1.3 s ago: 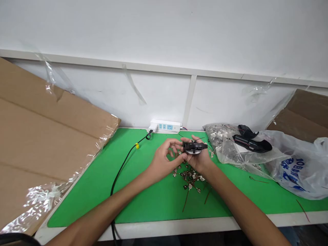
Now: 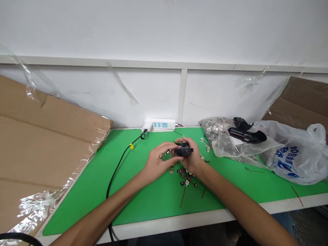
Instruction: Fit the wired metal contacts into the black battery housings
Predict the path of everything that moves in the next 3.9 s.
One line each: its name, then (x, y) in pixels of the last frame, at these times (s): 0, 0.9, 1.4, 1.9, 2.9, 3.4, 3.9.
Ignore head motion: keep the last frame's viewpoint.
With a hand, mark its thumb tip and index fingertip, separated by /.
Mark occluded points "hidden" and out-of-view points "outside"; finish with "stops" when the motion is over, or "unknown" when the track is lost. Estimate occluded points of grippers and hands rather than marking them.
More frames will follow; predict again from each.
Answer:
black battery housing with wires: (183, 150) (183, 147) (184, 150) (182, 154) (182, 144) (180, 148) (170, 138)
left hand: (182, 159)/(180, 149) (182, 156)/(179, 147) (183, 159)/(181, 147) (184, 161)/(184, 149) (180, 156)/(172, 146) (182, 157)/(181, 148) (169, 141)/(162, 131)

